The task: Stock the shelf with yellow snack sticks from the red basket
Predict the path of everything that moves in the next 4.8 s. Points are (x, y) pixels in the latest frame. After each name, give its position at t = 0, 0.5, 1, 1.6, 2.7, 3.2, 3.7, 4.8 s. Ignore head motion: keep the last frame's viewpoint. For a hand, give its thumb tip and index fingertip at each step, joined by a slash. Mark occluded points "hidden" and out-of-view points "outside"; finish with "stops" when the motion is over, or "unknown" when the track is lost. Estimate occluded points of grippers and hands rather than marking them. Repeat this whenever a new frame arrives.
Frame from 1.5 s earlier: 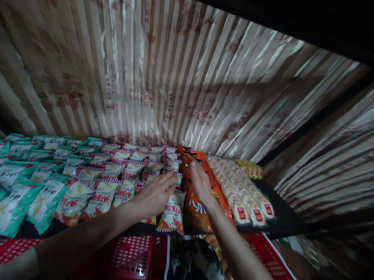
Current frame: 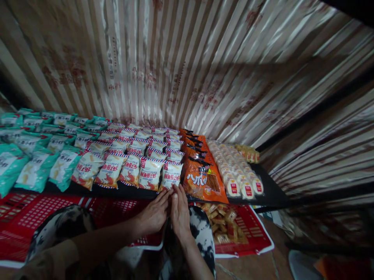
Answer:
left hand: (168, 216)/(180, 202) (167, 220)/(177, 211) (164, 212)/(170, 207) (161, 211)/(165, 205) (161, 201)/(167, 192) (161, 201)/(166, 193) (161, 201)/(168, 191) (160, 199)/(170, 189)
right hand: (175, 195)/(175, 186) (173, 191)/(179, 182) (172, 187)/(182, 176) (175, 187)/(183, 176) (179, 169)/(186, 166) (176, 170)/(186, 163) (170, 159)/(175, 149) (170, 144)/(174, 138)

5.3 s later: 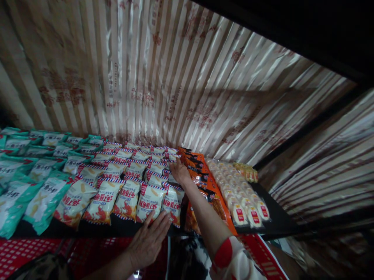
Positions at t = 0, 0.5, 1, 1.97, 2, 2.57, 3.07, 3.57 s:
left hand: (160, 237)/(172, 223) (163, 237)/(172, 222) (165, 236)/(172, 222) (166, 233)/(171, 222) (166, 233)/(171, 222) (168, 226)/(172, 219) (166, 233)/(172, 222) (167, 241)/(172, 225)
right hand: (172, 164)/(177, 159) (169, 156)/(174, 151) (168, 158)/(168, 156) (169, 153)/(173, 150) (169, 153)/(174, 149) (167, 149)/(172, 147) (167, 148)/(170, 144) (201, 140)/(196, 144)

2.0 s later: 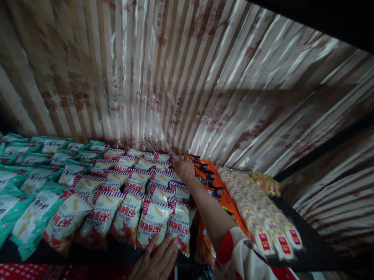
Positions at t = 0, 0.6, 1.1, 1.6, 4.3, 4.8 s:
orange and black snack bag: (204, 244) (204, 244) (204, 244) (204, 244) (207, 227) (211, 230)
left hand: (171, 266)/(178, 250) (174, 255)/(178, 245) (170, 265)/(178, 250) (173, 277)/(179, 255) (231, 263)/(227, 249) (232, 265)/(231, 246)
right hand: (175, 161)/(180, 157) (172, 156)/(178, 154) (173, 156)/(175, 151) (212, 148)/(205, 152) unknown

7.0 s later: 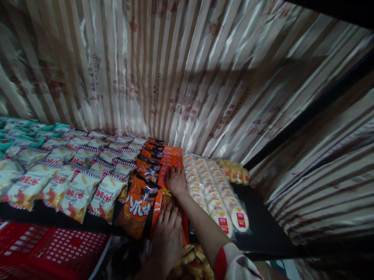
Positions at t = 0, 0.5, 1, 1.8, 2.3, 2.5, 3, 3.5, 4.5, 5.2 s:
right hand: (167, 173)/(170, 170) (166, 169)/(169, 165) (164, 169)/(170, 163) (161, 170)/(170, 163) (160, 170)/(169, 163) (160, 169)/(168, 162) (162, 168)/(168, 163) (160, 166)/(166, 160) (159, 177)/(163, 167) (159, 182)/(163, 172)

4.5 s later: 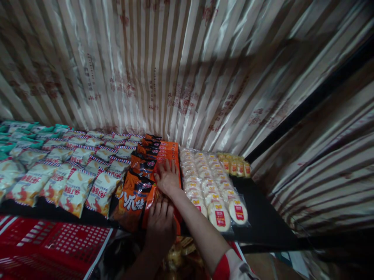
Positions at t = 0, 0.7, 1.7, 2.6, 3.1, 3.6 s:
left hand: (170, 214)/(172, 206) (168, 220)/(171, 210) (164, 232)/(168, 218) (166, 229)/(166, 213) (169, 229)/(170, 216) (163, 229)/(167, 214)
right hand: (155, 172)/(159, 162) (155, 177)/(160, 168) (155, 177)/(159, 167) (161, 196)/(162, 183) stops

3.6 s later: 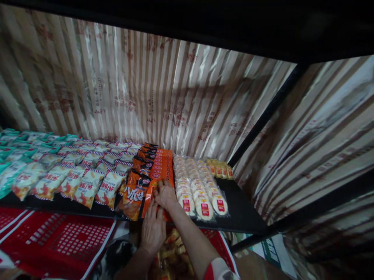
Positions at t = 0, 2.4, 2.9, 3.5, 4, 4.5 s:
red basket of yellow snack sticks: (182, 255) (182, 255) (182, 255) (182, 255) (182, 255) (192, 263)
left hand: (159, 216)/(162, 206) outside unknown
right hand: (156, 189)/(158, 183) outside unknown

